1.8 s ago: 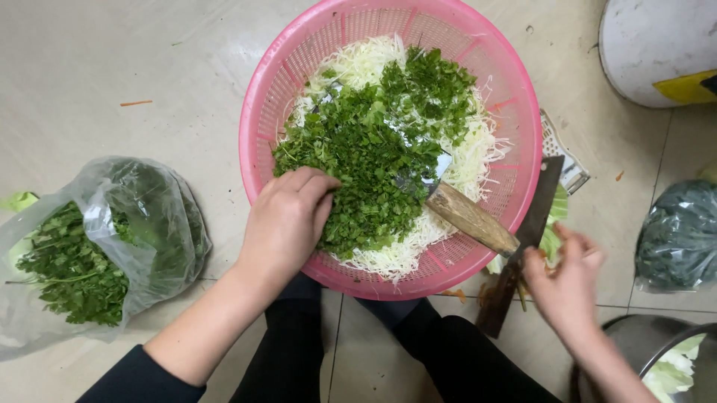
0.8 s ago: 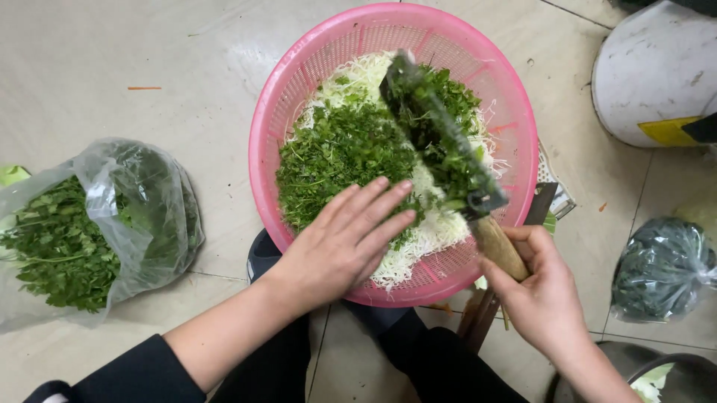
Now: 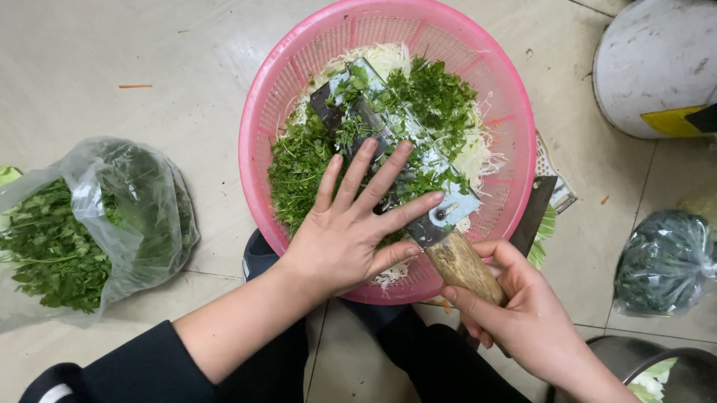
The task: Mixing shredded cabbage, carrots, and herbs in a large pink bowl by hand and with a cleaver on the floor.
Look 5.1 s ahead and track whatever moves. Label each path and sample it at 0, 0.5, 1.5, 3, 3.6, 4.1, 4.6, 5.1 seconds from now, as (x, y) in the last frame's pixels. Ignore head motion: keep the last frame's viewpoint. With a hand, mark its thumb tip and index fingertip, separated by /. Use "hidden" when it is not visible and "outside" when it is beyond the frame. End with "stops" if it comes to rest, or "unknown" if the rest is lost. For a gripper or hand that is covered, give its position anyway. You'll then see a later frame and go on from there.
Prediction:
wooden-handled cleaver with slicing guard: (417, 185) (417, 182) (418, 186) (431, 164) (421, 172) (422, 175) (436, 164) (412, 172)
left hand: (422, 249)/(437, 192) (411, 229)/(419, 168) (373, 177)/(383, 126) (356, 186)/(406, 163) (326, 189)/(400, 137) (331, 186)/(375, 131) (382, 231)/(385, 170) (450, 259)/(476, 187)
right hand: (454, 298)/(458, 261) (458, 302)/(461, 263) (465, 308)/(470, 268) (472, 280)/(483, 252) (467, 297)/(474, 260) (468, 299)/(474, 262) (470, 273)/(477, 246) (457, 294)/(463, 255)

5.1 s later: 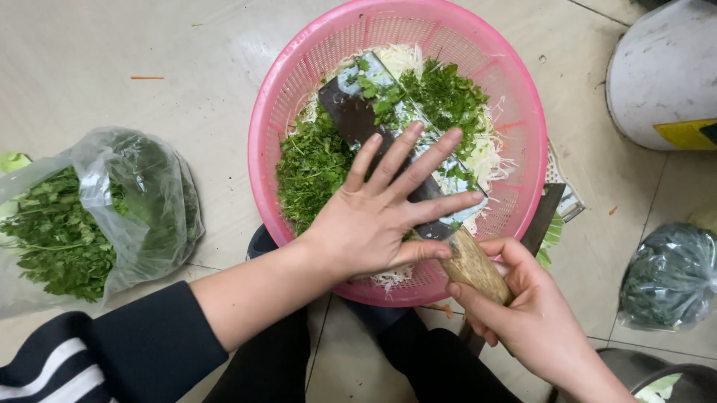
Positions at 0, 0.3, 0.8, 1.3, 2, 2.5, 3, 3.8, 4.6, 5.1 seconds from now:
wooden-handled cleaver with slicing guard: (420, 174) (420, 172) (423, 177) (426, 179) (426, 181) stops
left hand: (454, 260)/(482, 190) (449, 233)/(467, 162) (434, 209)/(442, 137) (416, 181)/(415, 113) (392, 152)/(387, 87) (354, 101)/(333, 63) (328, 77)/(321, 78) (282, 63)/(287, 34) (375, 111)/(352, 94) (349, 94)/(338, 111)
right hand: (460, 296)/(467, 257) (464, 297)/(467, 260) (466, 300)/(469, 265) (467, 304)/(471, 267) (468, 307)/(475, 268) (469, 308)/(474, 267) (467, 313)/(473, 274) (467, 310)/(472, 272) (466, 319)/(466, 275) (472, 305)/(477, 265)

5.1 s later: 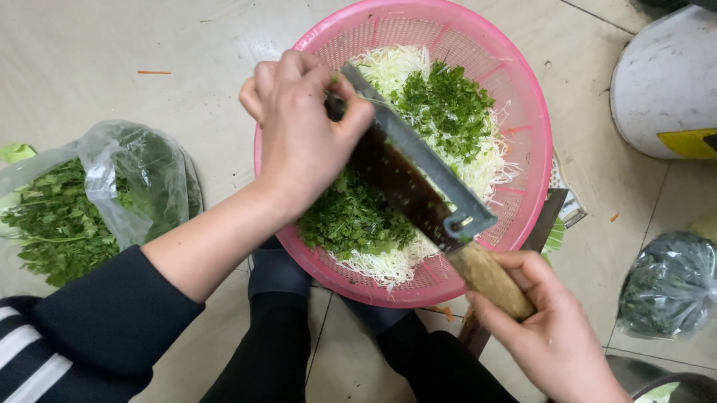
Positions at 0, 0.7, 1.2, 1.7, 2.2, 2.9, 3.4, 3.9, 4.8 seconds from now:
wooden-handled cleaver with slicing guard: (430, 185) (479, 151) (459, 152) (598, 156) (592, 260) (691, 192) stops
large pink colander bowl: (403, 152) (403, 152) (403, 152) (403, 152) (403, 152) (428, 145) (419, 173) stops
shredded cabbage, carrot and chopped herb mix: (392, 166) (392, 166) (392, 166) (392, 166) (392, 166) (392, 166) (385, 193) (382, 183) (386, 186)
left hand: (357, 92)/(346, 109) (382, 160)/(370, 127) (363, 180)/(446, 156) (338, 147)/(349, 122) (309, 127)/(331, 89) (306, 201)/(309, 164) (307, 251)/(296, 219) (365, 227)/(342, 140) (382, 178)/(332, 95)
right hand: (476, 307)/(482, 267) (525, 277)/(535, 236) (514, 281)/(525, 242) (565, 270)/(606, 240) (550, 324)/(582, 316) (518, 250)/(538, 230) (398, 278)/(370, 250) (425, 152)/(415, 130) (442, 160)/(480, 106)

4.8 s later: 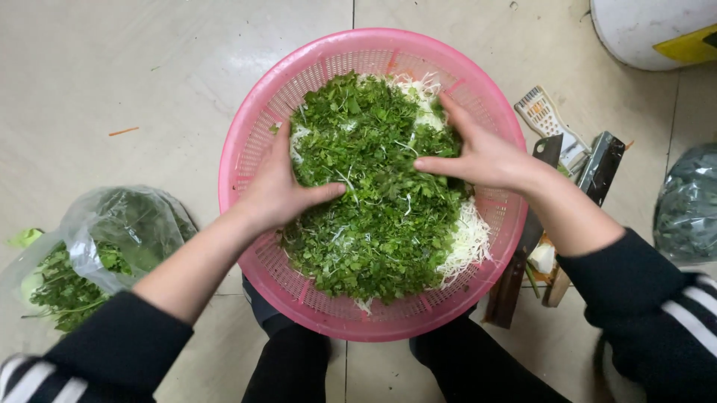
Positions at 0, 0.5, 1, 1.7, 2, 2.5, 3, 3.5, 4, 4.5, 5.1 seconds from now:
shredded cabbage, carrot and chopped herb mix: (375, 188) (377, 184) (387, 182) (393, 193) (392, 193) (387, 189) (382, 188) (387, 192) (399, 193) (394, 197) (378, 190)
left hand: (352, 192)/(288, 119) (345, 189)/(340, 120) (348, 208)/(351, 121) (347, 221)/(358, 178) (375, 215)/(366, 205) (358, 203)/(348, 130) (355, 182)/(333, 84) (374, 216)/(363, 167) (329, 208)/(385, 146) (383, 218)/(358, 228) (355, 121)/(304, 119)
right hand: (406, 163)/(440, 95) (398, 181)/(387, 126) (457, 212)/(420, 138) (472, 221)/(437, 127) (441, 231)/(447, 191) (426, 176)/(426, 100) (380, 159)/(395, 86) (427, 199)/(407, 157) (482, 217)/(428, 155) (467, 214)/(424, 138) (401, 99)/(423, 105)

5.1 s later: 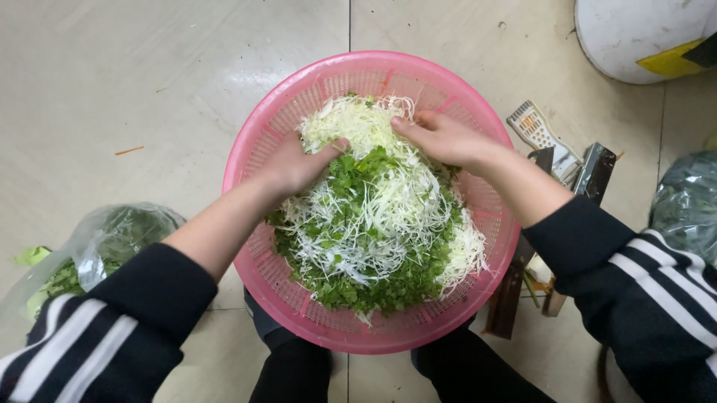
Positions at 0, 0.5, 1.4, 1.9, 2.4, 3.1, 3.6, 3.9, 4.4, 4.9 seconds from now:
shredded cabbage, carrot and chopped herb mix: (375, 204) (377, 206) (397, 214) (381, 220) (377, 211) (377, 205) (389, 196) (390, 218) (369, 226) (365, 227)
left hand: (350, 140)/(301, 138) (363, 192)/(348, 168) (359, 266)/(366, 229) (323, 248)/(316, 209) (356, 149)/(317, 139) (366, 171)/(364, 136) (367, 202)/(370, 129) (354, 256)/(371, 218) (335, 304)/(349, 227) (307, 251)/(302, 183)
right hand: (395, 118)/(416, 122) (373, 169)/(401, 139) (476, 242)/(439, 175) (448, 222)/(444, 173) (385, 132)/(396, 136) (396, 171)/(398, 146) (440, 214)/(421, 168) (443, 263)/(418, 225) (420, 287)/(414, 272) (380, 223)/(346, 187)

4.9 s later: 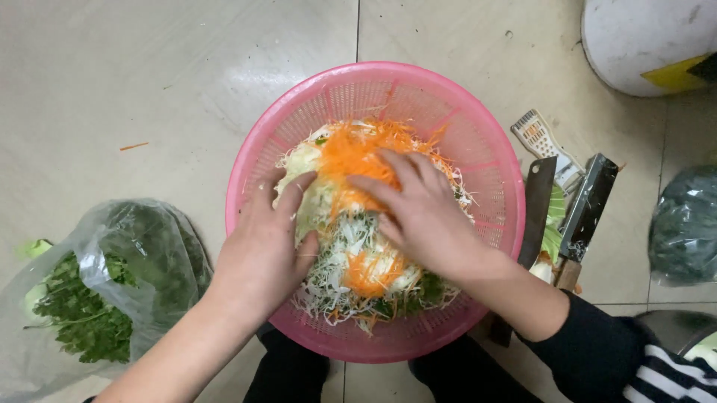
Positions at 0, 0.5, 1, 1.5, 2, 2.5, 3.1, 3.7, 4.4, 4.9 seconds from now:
shredded cabbage, carrot and chopped herb mix: (367, 218) (380, 214) (375, 213) (378, 217) (372, 219) (371, 215) (380, 202) (375, 220) (371, 213) (378, 196)
left hand: (309, 242)/(305, 173) (297, 235)/(299, 216) (335, 216)/(331, 159) (359, 176)/(342, 185) (344, 186)/(350, 157) (340, 215)/(317, 140) (365, 178)/(375, 138) (367, 162)/(360, 169) (340, 153)/(301, 141) (379, 186)/(348, 114)
right hand: (382, 216)/(349, 178) (353, 289)/(329, 263) (369, 212)/(353, 158) (471, 218)/(473, 178) (480, 221)/(464, 123) (387, 204)/(405, 135) (489, 180)/(486, 139) (475, 176)/(463, 136) (419, 142)/(432, 141) (415, 188)/(416, 150)

